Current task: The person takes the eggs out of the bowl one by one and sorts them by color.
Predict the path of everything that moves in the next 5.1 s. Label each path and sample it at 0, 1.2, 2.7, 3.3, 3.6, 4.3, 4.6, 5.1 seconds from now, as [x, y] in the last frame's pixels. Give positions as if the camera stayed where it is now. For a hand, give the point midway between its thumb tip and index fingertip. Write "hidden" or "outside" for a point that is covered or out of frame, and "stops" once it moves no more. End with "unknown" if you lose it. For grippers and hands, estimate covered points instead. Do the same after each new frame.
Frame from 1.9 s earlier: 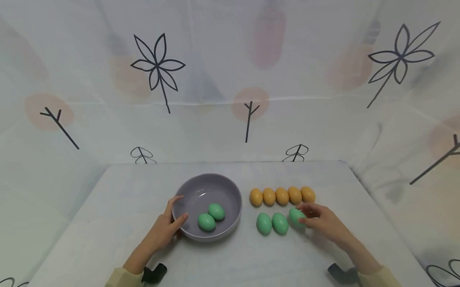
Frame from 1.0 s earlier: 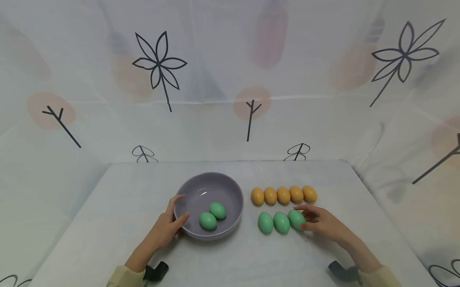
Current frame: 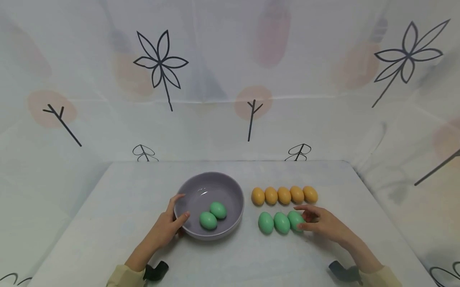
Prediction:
green egg: [218, 210] [218, 210] [218, 211] [218, 211] [219, 212] [220, 203] [229, 194] [252, 189]
right hand: [302, 218] [256, 197] [219, 208] [218, 210] [220, 211] [223, 202] [231, 193] [257, 185]

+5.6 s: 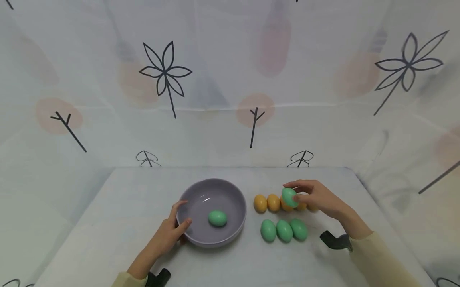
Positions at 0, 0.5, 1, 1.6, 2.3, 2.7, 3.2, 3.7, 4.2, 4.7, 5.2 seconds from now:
green egg: [290, 198] [309, 208] [315, 219] [314, 228] stops
right hand: [295, 193] [315, 205] [320, 216] [318, 223] [317, 224] [317, 222] [318, 222] [320, 219] [309, 211] [286, 211] [257, 212]

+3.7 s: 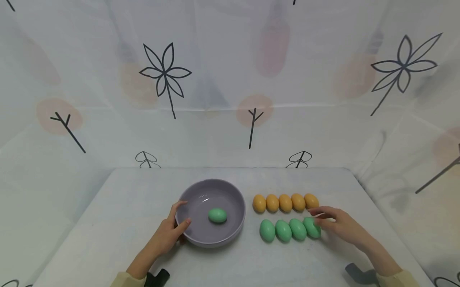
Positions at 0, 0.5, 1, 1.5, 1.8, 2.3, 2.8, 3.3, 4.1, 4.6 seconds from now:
green egg: [218, 215] [218, 215] [218, 215] [218, 215] [218, 215] [218, 215] [214, 221] [215, 224] [225, 212] [248, 207]
right hand: [318, 218] [308, 210] [285, 210] [256, 211] [238, 216] [227, 216] [217, 223] [218, 229] [228, 215] [250, 210]

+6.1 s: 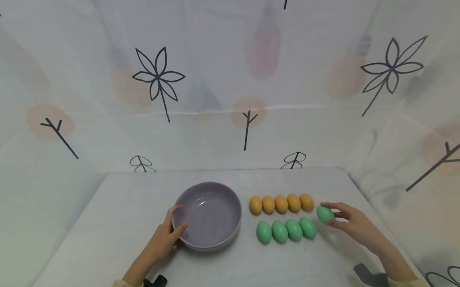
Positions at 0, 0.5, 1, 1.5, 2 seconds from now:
green egg: [326, 215] [328, 220] [325, 223] [321, 226] [321, 227]
right hand: [330, 213] [333, 219] [331, 222] [327, 225] [326, 225]

